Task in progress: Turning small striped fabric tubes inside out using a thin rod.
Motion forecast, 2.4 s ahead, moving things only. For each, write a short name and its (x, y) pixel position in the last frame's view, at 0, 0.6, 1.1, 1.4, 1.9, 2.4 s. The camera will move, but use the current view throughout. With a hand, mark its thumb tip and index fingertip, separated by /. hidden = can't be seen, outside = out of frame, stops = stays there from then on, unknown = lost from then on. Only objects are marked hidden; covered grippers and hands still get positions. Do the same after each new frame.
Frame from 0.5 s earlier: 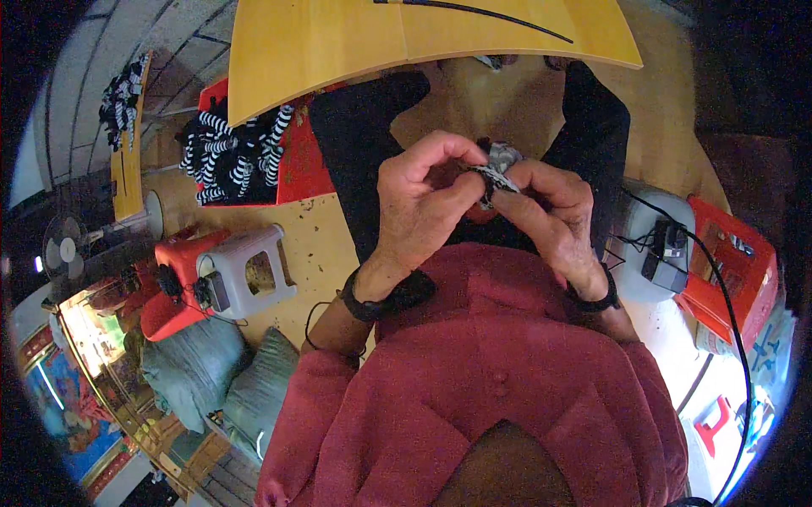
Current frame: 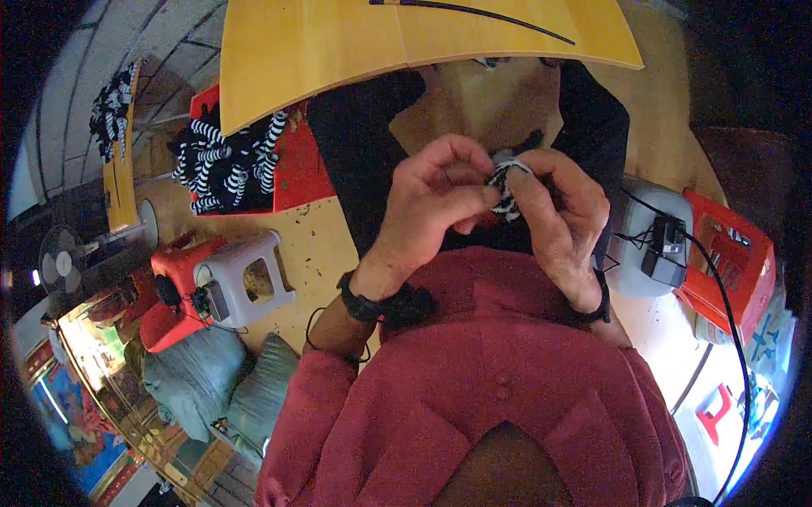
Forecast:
black-and-white striped fabric tube: (509, 180) (487, 157) (481, 141) (507, 156) (504, 148) (505, 157)
left hand: (492, 193)/(488, 172) (472, 188)/(473, 167) (482, 176)/(474, 161) (489, 171)/(482, 163) (500, 180)/(487, 145) (496, 175)/(488, 144)
right hand: (523, 177)/(524, 169) (495, 192)/(493, 177) (511, 181)/(510, 165) (509, 193)/(509, 171) (517, 179)/(525, 159) (526, 175)/(528, 159)

